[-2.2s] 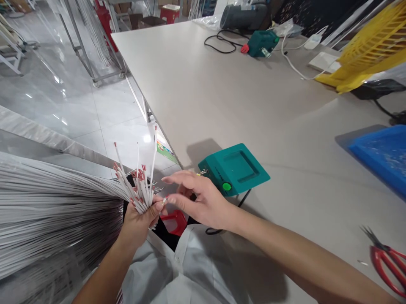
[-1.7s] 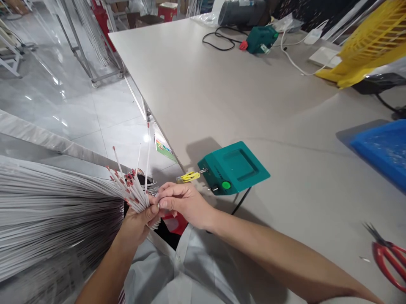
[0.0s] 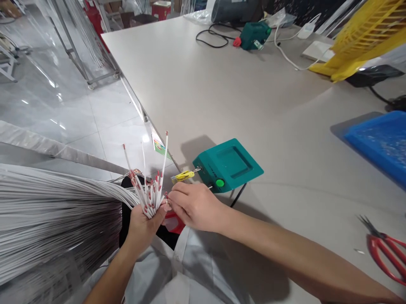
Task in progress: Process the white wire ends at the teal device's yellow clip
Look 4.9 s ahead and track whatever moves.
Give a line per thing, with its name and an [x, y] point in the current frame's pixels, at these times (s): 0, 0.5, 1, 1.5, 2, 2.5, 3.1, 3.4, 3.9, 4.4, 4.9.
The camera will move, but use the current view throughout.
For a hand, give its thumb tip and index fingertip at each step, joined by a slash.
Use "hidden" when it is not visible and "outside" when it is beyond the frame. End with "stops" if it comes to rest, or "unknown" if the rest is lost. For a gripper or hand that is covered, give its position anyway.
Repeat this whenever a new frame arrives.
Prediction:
bundle of white wires with red tips: [148, 197] [145, 185] [148, 181] [153, 184] [143, 189] [134, 194] [142, 200] [146, 197] [124, 198] [141, 197] [147, 200]
left hand: [170, 206]/[168, 215] [165, 190]/[163, 178] [170, 186]/[166, 173] [174, 187]/[168, 176] [166, 191]/[163, 184] [158, 199]/[158, 200] [163, 205]/[165, 204] [169, 205]/[166, 213] [146, 192]/[151, 189] [161, 198]/[164, 198] [162, 205]/[162, 218]
right hand: [170, 202]/[172, 205] [194, 173]/[190, 173] [192, 171]/[191, 174] [190, 180]/[186, 169] [182, 187]/[178, 165] [163, 198]/[157, 198] [180, 184]/[173, 180] [162, 202]/[159, 204] [166, 196]/[165, 202] [166, 196]/[165, 199] [174, 204]/[163, 207]

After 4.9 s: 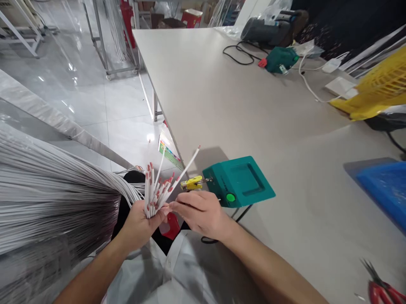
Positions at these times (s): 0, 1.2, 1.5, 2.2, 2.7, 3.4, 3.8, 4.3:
bundle of white wires with red tips: [154, 198] [137, 193] [137, 197] [143, 194] [146, 195] [153, 198] [149, 193] [152, 185]
left hand: [168, 206]/[165, 219] [161, 202]/[163, 203] [162, 202]/[167, 207] [165, 199]/[167, 200] [168, 201]/[169, 211] [167, 207]/[165, 217] [167, 204]/[168, 205] [174, 196]/[171, 184]
right hand: [180, 208]/[171, 209] [164, 197]/[161, 200] [169, 196]/[164, 203] [180, 206]/[174, 206] [172, 197]/[168, 206] [171, 205]/[171, 206] [180, 201]/[179, 209] [204, 180]/[202, 184]

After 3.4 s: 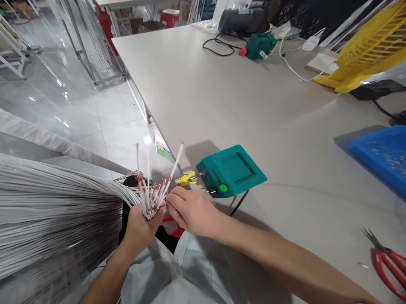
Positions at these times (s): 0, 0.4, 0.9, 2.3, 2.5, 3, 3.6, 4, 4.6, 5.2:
bundle of white wires with red tips: [150, 201] [146, 196] [148, 188] [149, 187] [139, 190] [142, 196] [137, 200] [136, 204] [128, 195] [143, 201]
left hand: [165, 208]/[164, 218] [165, 204]/[166, 205] [170, 196]/[167, 184] [170, 193]/[164, 183] [163, 194]/[160, 192] [166, 200]/[166, 204] [160, 202]/[161, 199] [157, 202]/[161, 204] [148, 193]/[154, 189] [167, 202]/[168, 201]
right hand: [168, 205]/[169, 206] [176, 200]/[177, 208] [197, 176]/[196, 180] [184, 192]/[183, 171] [181, 194]/[173, 187] [167, 197]/[163, 203] [179, 184]/[173, 181] [170, 188]/[172, 199] [162, 217]/[163, 227] [166, 198]/[165, 201]

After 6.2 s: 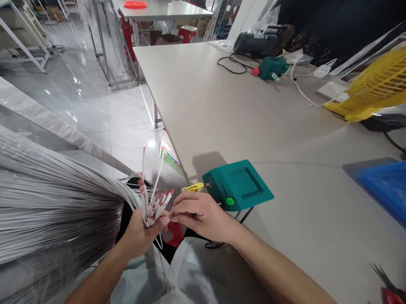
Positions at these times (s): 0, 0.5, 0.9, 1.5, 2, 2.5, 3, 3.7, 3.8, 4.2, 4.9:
bundle of white wires with red tips: [151, 209] [143, 201] [147, 203] [148, 203] [149, 205] [150, 197] [157, 189] [165, 191] [165, 191] [161, 192] [151, 200]
left hand: [171, 217]/[166, 229] [165, 210]/[166, 217] [166, 208]/[169, 215] [167, 207]/[170, 218] [169, 209]/[173, 215] [169, 205]/[169, 200] [178, 198]/[176, 185] [185, 199]/[183, 192] [185, 198]/[182, 189] [179, 199]/[177, 193] [172, 208]/[172, 209]
right hand: [174, 216]/[169, 221] [167, 208]/[164, 213] [174, 206]/[168, 207] [175, 210]/[172, 210] [175, 206]/[170, 211] [187, 208]/[185, 209] [204, 186]/[196, 177] [203, 188]/[203, 190] [198, 191]/[199, 184] [194, 198]/[189, 172] [174, 203]/[168, 204]

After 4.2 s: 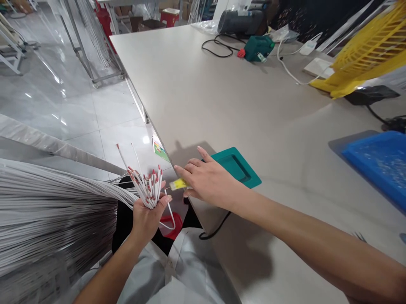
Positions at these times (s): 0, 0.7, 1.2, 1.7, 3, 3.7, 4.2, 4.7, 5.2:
bundle of white wires with red tips: [149, 191] [138, 200] [135, 204] [139, 204] [111, 200] [131, 205] [125, 203] stops
left hand: [168, 195]/[167, 189] [160, 206]/[160, 207] [159, 207]/[160, 207] [158, 205]/[162, 210] [126, 196]/[135, 193] [149, 215]/[148, 219] [143, 206]/[148, 215] [148, 209]/[148, 221] [147, 209]/[152, 218]
right hand: [184, 192]/[176, 167] [160, 201]/[154, 203] [165, 200]/[159, 199] [161, 197]/[161, 204] [166, 211]/[157, 212] [139, 202]/[141, 211] [143, 197]/[147, 209] [140, 201]/[141, 207] [141, 199]/[149, 206]

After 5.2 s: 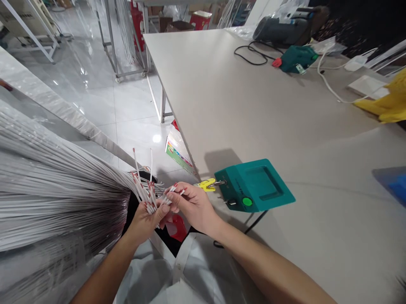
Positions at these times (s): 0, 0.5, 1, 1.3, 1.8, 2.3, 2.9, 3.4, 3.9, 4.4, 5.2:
bundle of white wires with red tips: [147, 196] [141, 196] [127, 198] [128, 195] [142, 196] [154, 202] [145, 197] [147, 193] [154, 194] [155, 197] [144, 194]
left hand: [169, 205]/[171, 214] [164, 202]/[170, 209] [144, 191]/[149, 190] [144, 195]/[151, 195] [164, 203]/[167, 204] [179, 217]/[168, 221] [170, 204]/[174, 208] [170, 197]/[173, 192] [181, 199]/[180, 197] [178, 203]/[178, 210] [171, 204]/[169, 211]
right hand: [168, 194]/[173, 202] [170, 192]/[174, 199] [173, 188]/[176, 198] [175, 195]/[171, 200] [184, 217]/[171, 212] [164, 205]/[159, 209] [178, 197]/[178, 206] [183, 200]/[180, 202] [189, 199]/[183, 196] [192, 196]/[187, 203] [177, 203]/[175, 206]

